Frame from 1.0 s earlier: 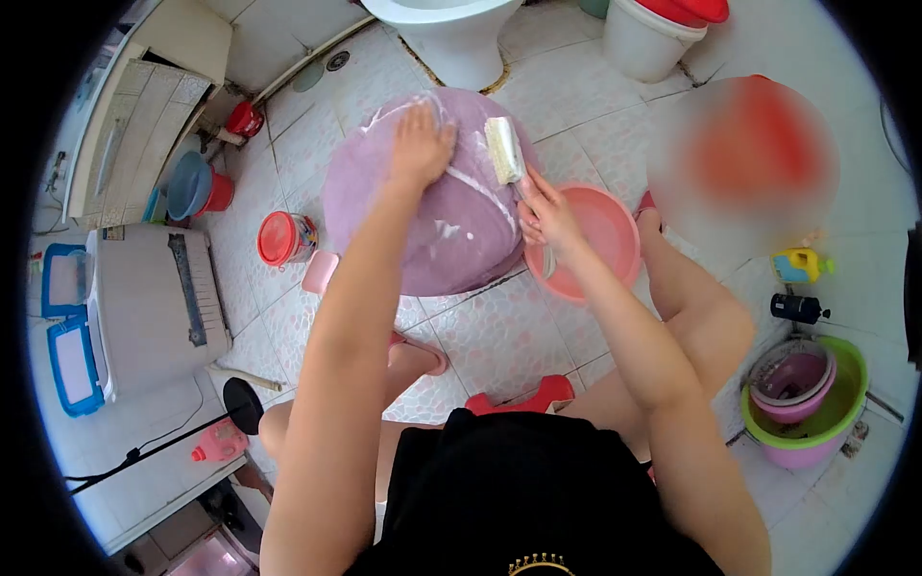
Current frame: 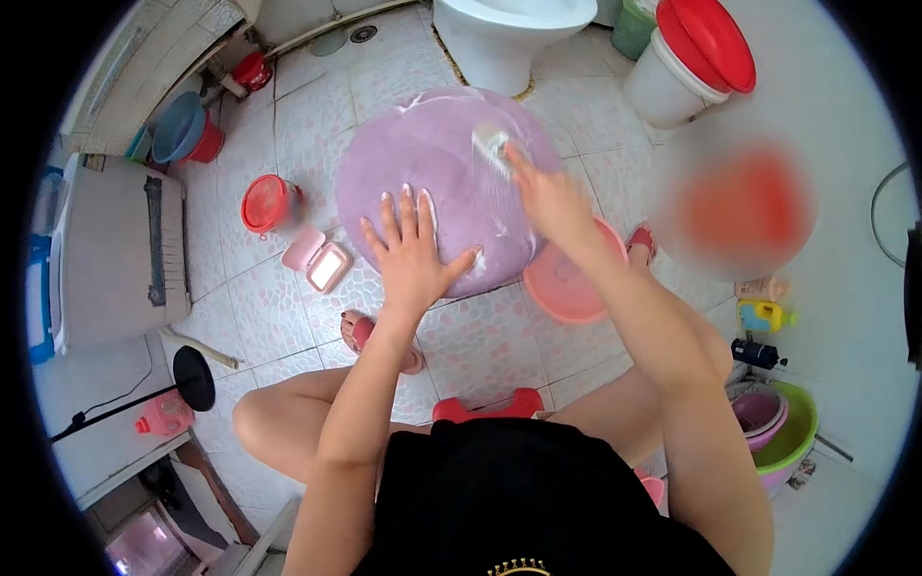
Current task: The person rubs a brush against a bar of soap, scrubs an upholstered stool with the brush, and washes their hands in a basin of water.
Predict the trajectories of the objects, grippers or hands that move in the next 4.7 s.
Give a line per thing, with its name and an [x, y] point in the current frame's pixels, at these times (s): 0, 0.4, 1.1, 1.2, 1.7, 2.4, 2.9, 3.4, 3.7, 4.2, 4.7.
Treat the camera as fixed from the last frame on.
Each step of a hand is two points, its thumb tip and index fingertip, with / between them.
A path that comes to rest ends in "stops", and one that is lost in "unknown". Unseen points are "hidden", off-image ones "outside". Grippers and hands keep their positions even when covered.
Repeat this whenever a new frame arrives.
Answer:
white and grey scrub brush: [507, 161] [459, 125] [499, 128] [482, 107] [458, 207] [544, 158] [543, 156] [541, 145] [508, 113] [478, 109] [503, 136]
purple upholstered stool: [448, 192] [448, 192] [448, 192] [448, 192] [448, 192] [455, 192] [455, 191] [458, 200] [462, 194] [473, 182] [473, 182]
right hand: [519, 181]/[511, 147] [467, 149]/[461, 119] [507, 144]/[500, 113] [484, 126]/[479, 98] [483, 239]/[462, 201] [542, 185]/[556, 165] [541, 182]/[561, 155] [546, 170]/[558, 147] [522, 130]/[522, 117] [512, 122]/[503, 103] [629, 220]/[632, 209]

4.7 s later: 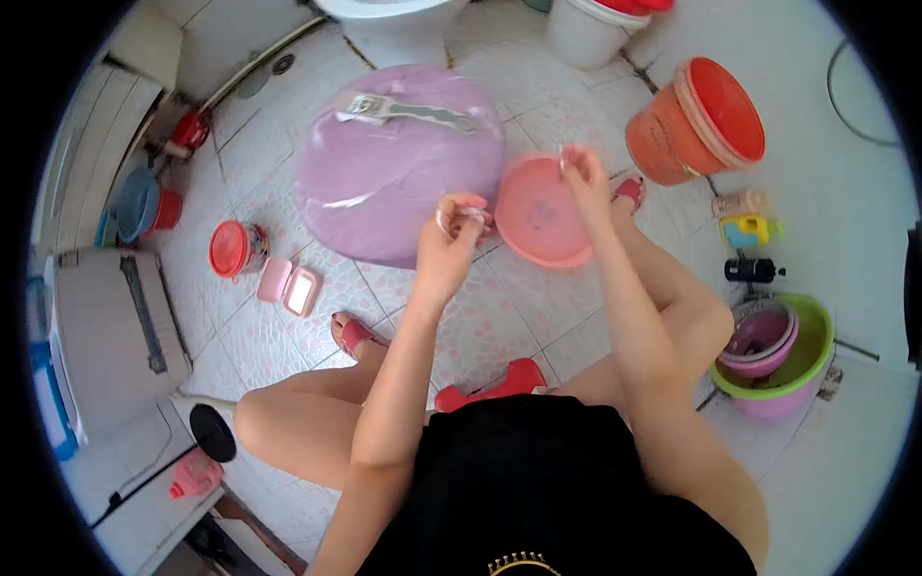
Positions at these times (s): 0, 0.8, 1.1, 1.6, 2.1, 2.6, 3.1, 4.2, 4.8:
pink plastic basin: [547, 212] [547, 212] [547, 212] [547, 212] [547, 212] [547, 212] [542, 215] [605, 154] [556, 76]
left hand: [477, 217]/[482, 203] [527, 214]/[524, 211] [509, 207]/[511, 212] [531, 201]/[549, 204] [510, 214]/[516, 214] [528, 217]/[544, 218] [508, 248]/[510, 236] [486, 259]/[499, 245] [360, 185]/[329, 160]
right hand: [561, 162]/[562, 150] [554, 225]/[554, 219] [560, 203]/[563, 200] [539, 185]/[532, 204] [552, 212]/[552, 215] [536, 206]/[536, 210] [532, 254]/[523, 267] [614, 214]/[606, 208] [601, 161]/[585, 151]

